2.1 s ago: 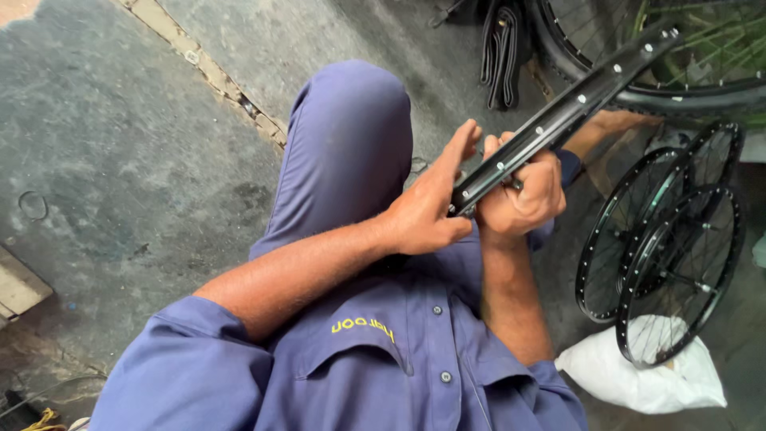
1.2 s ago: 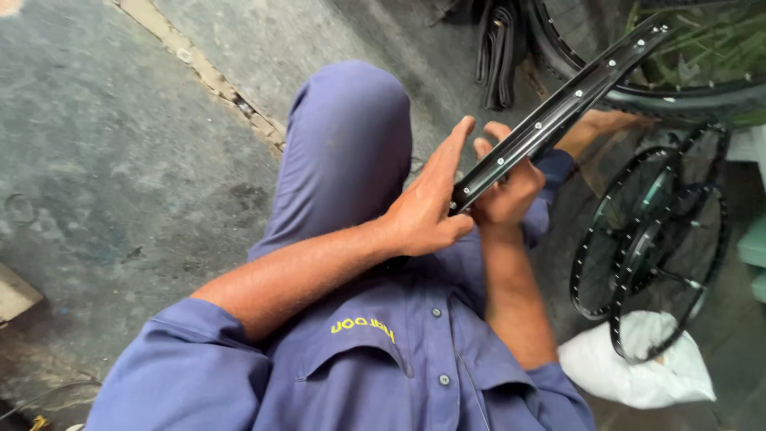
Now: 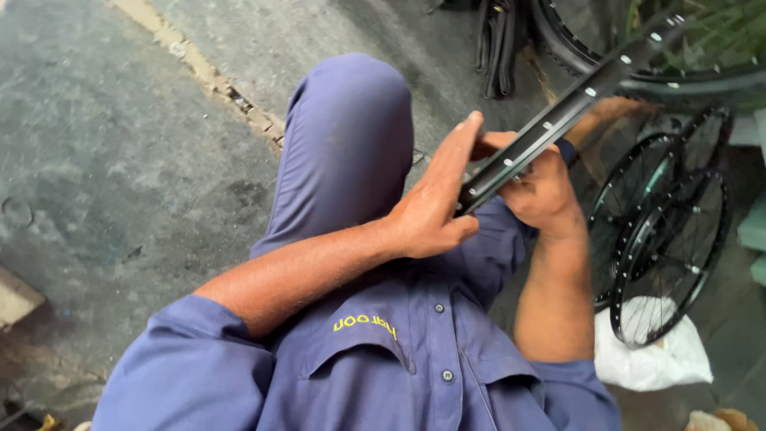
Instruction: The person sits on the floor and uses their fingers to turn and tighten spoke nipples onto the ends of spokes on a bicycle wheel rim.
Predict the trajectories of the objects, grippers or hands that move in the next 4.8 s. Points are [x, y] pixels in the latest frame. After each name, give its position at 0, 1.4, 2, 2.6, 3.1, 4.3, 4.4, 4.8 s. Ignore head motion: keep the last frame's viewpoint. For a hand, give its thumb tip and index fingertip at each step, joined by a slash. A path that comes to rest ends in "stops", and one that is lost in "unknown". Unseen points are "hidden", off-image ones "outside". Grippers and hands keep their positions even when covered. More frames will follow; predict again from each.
black spoked bicycle wheel: [560, 120] [556, 121] [553, 121] [551, 120] [564, 118] [528, 98] [533, 95] [540, 96]
left hand: [470, 223]/[471, 119] [469, 221]/[470, 121] [467, 222]/[470, 122] [464, 221]/[469, 123] [467, 221]/[505, 136] [462, 215]/[446, 175] [471, 213]/[433, 186] [479, 221]/[432, 195]
right hand: [489, 174]/[481, 144] [477, 147]/[517, 161] [498, 188]/[501, 134] [488, 160]/[505, 151] [544, 197]/[540, 182] [487, 161]/[475, 129] [482, 149]/[506, 138] [464, 128]/[482, 110]

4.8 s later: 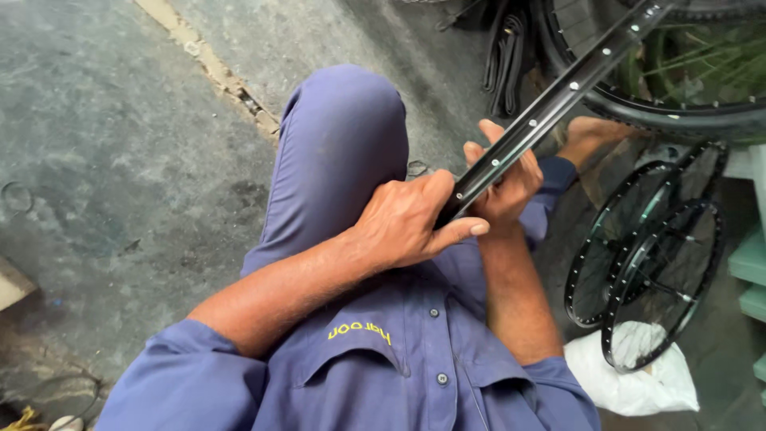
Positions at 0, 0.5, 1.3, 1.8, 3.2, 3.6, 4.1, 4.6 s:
black spoked bicycle wheel: [543, 115] [542, 121] [549, 128] [551, 125] [546, 125] [543, 119] [555, 139] [545, 126]
left hand: [481, 233]/[435, 206] [483, 238]/[438, 212] [484, 238]/[446, 206] [486, 238]/[441, 213] [484, 237]/[441, 211] [481, 231]/[439, 206] [526, 185]/[500, 155] [464, 225]/[449, 193]
right hand: [469, 143]/[488, 126] [476, 140]/[495, 166] [475, 187]/[474, 159] [507, 195]/[486, 168] [487, 197]/[490, 155] [468, 165]/[506, 159] [513, 176]/[507, 164] [523, 145]/[504, 143]

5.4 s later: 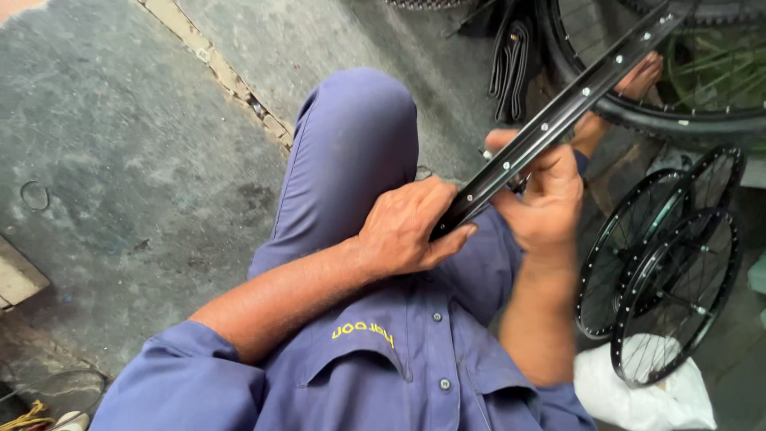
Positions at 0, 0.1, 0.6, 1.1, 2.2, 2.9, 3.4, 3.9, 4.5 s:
black spoked bicycle wheel: [553, 122] [553, 123] [555, 125] [555, 122] [550, 125] [551, 129] [526, 135] [545, 121] [542, 116]
left hand: [471, 231]/[456, 194] [465, 233]/[451, 198] [466, 233]/[449, 203] [469, 233]/[448, 206] [467, 231]/[452, 201] [465, 234]/[452, 198] [506, 185]/[481, 147] [485, 223]/[472, 167] [482, 219]/[461, 168]
right hand: [484, 182]/[516, 153] [508, 184]/[519, 154] [488, 146]/[516, 165] [476, 156]/[488, 145] [513, 181]/[513, 146] [476, 157]/[517, 170] [500, 163]/[504, 155] [513, 167]/[506, 154] [487, 170]/[499, 157]

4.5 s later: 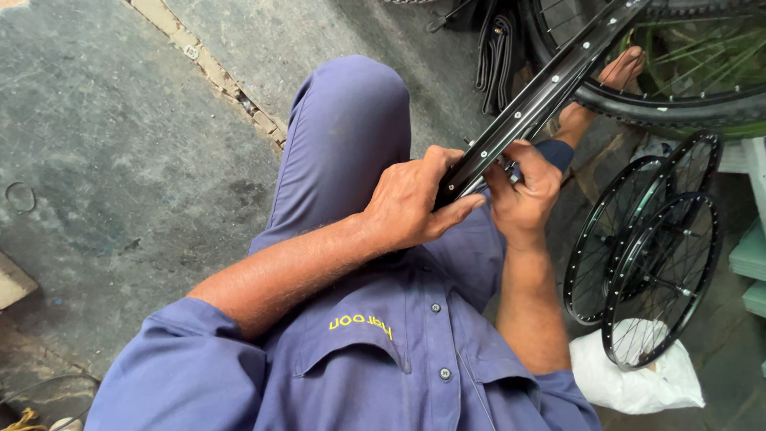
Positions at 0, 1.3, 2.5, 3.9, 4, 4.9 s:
black spoked bicycle wheel: [536, 101] [538, 119] [550, 108] [547, 108] [547, 108] [538, 108]
left hand: [479, 205]/[457, 154] [505, 167]/[498, 117] [477, 223]/[438, 193] [481, 220]/[439, 194] [481, 219]/[438, 195] [476, 216]/[434, 196]
right hand: [482, 157]/[494, 144] [503, 172]/[503, 160] [475, 159]/[511, 152] [470, 162]/[504, 153] [471, 161]/[501, 143] [457, 155]/[497, 158]

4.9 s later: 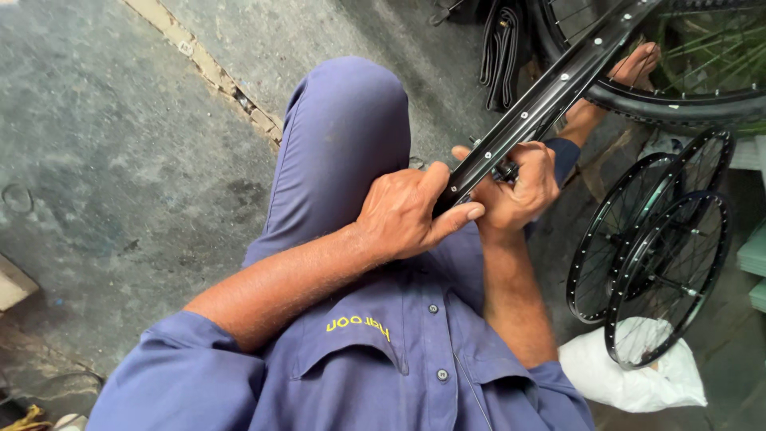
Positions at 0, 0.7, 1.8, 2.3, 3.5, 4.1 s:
left hand: [477, 215]/[434, 194] [480, 217]/[436, 196] [479, 209]/[436, 191] [485, 212]/[438, 187] [473, 228]/[456, 141] [466, 228]/[451, 144]
right hand: [458, 151]/[500, 155] [499, 184]/[487, 132] [469, 144]/[510, 145] [496, 166]/[500, 152] [495, 171]/[506, 145] [482, 166]/[472, 138]

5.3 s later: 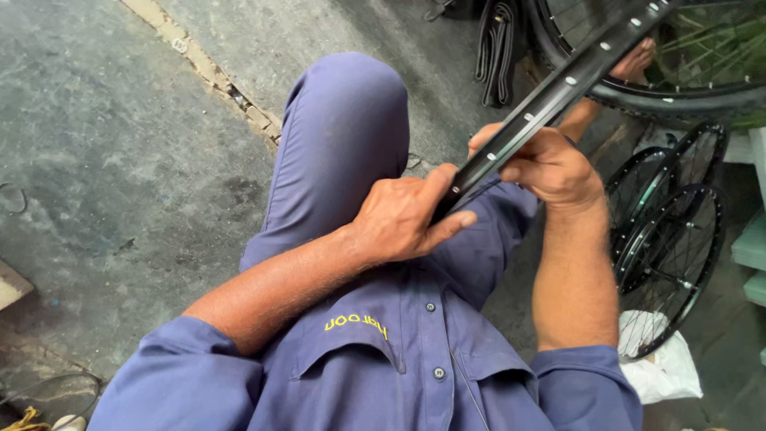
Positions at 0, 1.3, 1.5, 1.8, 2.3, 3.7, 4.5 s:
left hand: [469, 221]/[450, 175] [470, 212]/[434, 190] [472, 215]/[438, 189] [471, 213]/[435, 189] [504, 167]/[489, 127] [469, 213]/[450, 173] [463, 208]/[450, 169]
right hand: [504, 173]/[479, 144] [473, 154]/[504, 140] [471, 158]/[496, 140] [460, 146]/[496, 150] [493, 159]/[494, 149] [507, 161]/[494, 128] [486, 169]/[489, 137]

